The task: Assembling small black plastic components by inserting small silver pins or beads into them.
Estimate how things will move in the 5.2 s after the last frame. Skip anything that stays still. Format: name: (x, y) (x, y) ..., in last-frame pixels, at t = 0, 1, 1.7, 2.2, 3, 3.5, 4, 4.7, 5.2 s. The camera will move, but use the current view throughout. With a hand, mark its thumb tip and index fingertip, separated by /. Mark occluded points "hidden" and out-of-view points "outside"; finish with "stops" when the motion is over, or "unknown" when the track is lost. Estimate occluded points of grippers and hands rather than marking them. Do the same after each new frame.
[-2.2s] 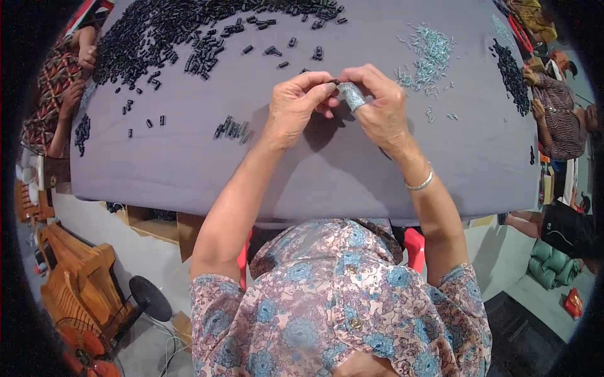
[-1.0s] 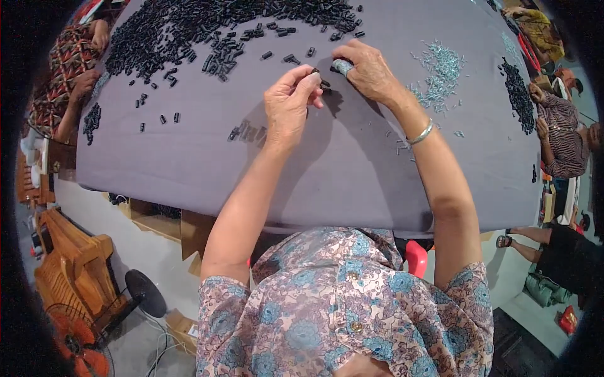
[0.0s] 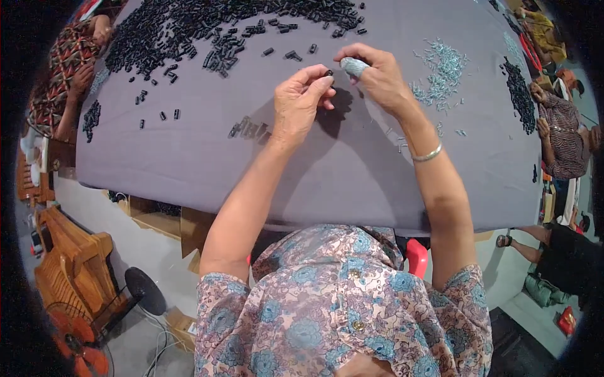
black plastic tube: (329, 74) (341, 85) (343, 83) (361, 89) (294, 122) (228, 127) stops
small black plastic insert: (336, 59) (347, 81) (346, 81) hidden hidden hidden hidden hidden hidden
left hand: (329, 78)/(329, 69) (338, 89)/(340, 82) (338, 87)/(342, 79) (358, 98)/(362, 82) (291, 133)/(291, 120) (224, 133)/(221, 125) unknown
right hand: (347, 64)/(341, 58) (355, 83)/(350, 75) (356, 83)/(349, 78) (371, 73)/(366, 100) (331, 110)/(332, 130) (311, 184)/(319, 171) (301, 182)/(307, 172) (305, 181)/(305, 170) (308, 181)/(313, 172)

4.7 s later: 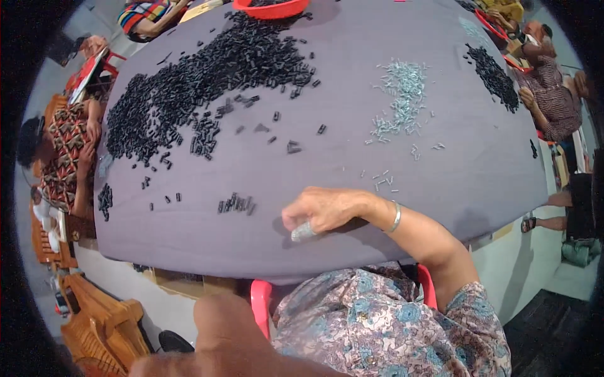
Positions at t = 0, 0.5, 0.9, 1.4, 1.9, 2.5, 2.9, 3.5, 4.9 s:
black plastic tube: (322, 129) (322, 129) (322, 129) (322, 129) (322, 129) (322, 129) (322, 129) (322, 130) (324, 158)
left hand: (282, 333)/(281, 292) outside outside outside outside/(170, 363) (304, 207)/(312, 200) (331, 214)/(337, 201) (316, 190)/(316, 180) (322, 160)/(327, 154)
right hand: (298, 239)/(297, 229) (300, 239)/(304, 230) (302, 240)/(305, 230) (298, 241)/(299, 232) (299, 250)/(297, 240) (399, 193)/(409, 182) (358, 148)/(366, 141) (342, 127)/(321, 121) (357, 150)/(346, 145)

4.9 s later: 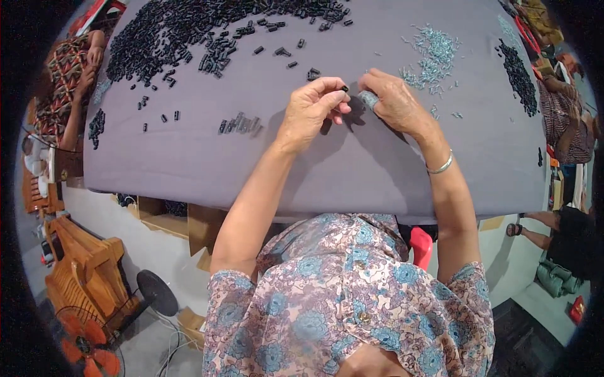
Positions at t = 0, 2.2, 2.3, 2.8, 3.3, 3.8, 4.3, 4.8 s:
black plastic tube: (344, 90) (280, 60) (289, 61) (323, 74) (330, 77) (333, 80) (337, 82) (337, 84)
small black plastic insert: hidden (313, 72) (317, 70) (335, 63) (335, 71) (338, 76) (341, 79) hidden
left hand: (341, 92)/(346, 88) (281, 63)/(278, 57) (289, 65)/(287, 58) (324, 78)/(323, 70) (330, 82)/(329, 72) (332, 84)/(333, 77) (334, 86)/(337, 80) (334, 89)/(337, 82)
right hand: (376, 92)/(366, 86) (328, 74)/(315, 66) (335, 66)/(321, 58) (343, 65)/(336, 63) (344, 69)/(338, 68) (346, 73)/(343, 72) (346, 77)/(345, 75) (347, 81)/(344, 79)

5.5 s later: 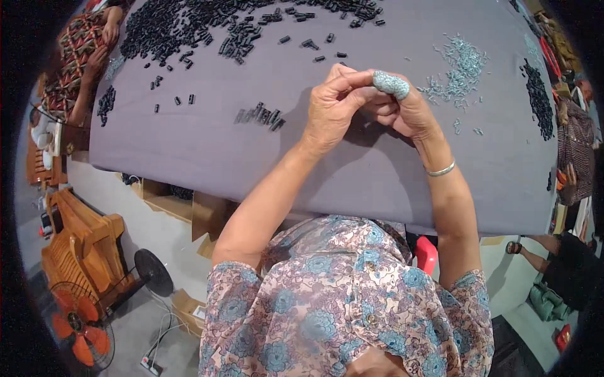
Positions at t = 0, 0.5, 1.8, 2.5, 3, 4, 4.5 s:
black plastic tube: (365, 83) (364, 83) (275, 128) stops
black plastic tube: (308, 42) (308, 42) (308, 42) (308, 42) (321, 51) (349, 72) (353, 75)
left hand: (370, 93)/(375, 77) (369, 87)/(371, 76) (259, 116)/(246, 97) (302, 49)/(307, 35) (309, 51)/(319, 43) (347, 76)/(348, 67) (354, 84)/(354, 71)
right hand: (381, 74)/(373, 87) (382, 71)/(366, 83) (404, 55)/(390, 78) (398, 58)/(396, 87) (384, 61)/(385, 81) (365, 80)/(361, 84) (363, 81)/(358, 85)

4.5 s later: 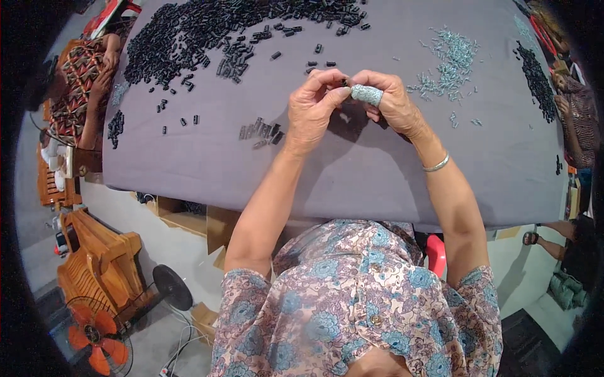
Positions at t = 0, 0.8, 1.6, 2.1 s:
small silver pin: hidden hidden (370, 70) (355, 83)
right hand: (355, 87)/(351, 91) (412, 68)/(409, 65) (370, 70)/(373, 73) (359, 80)/(359, 81)

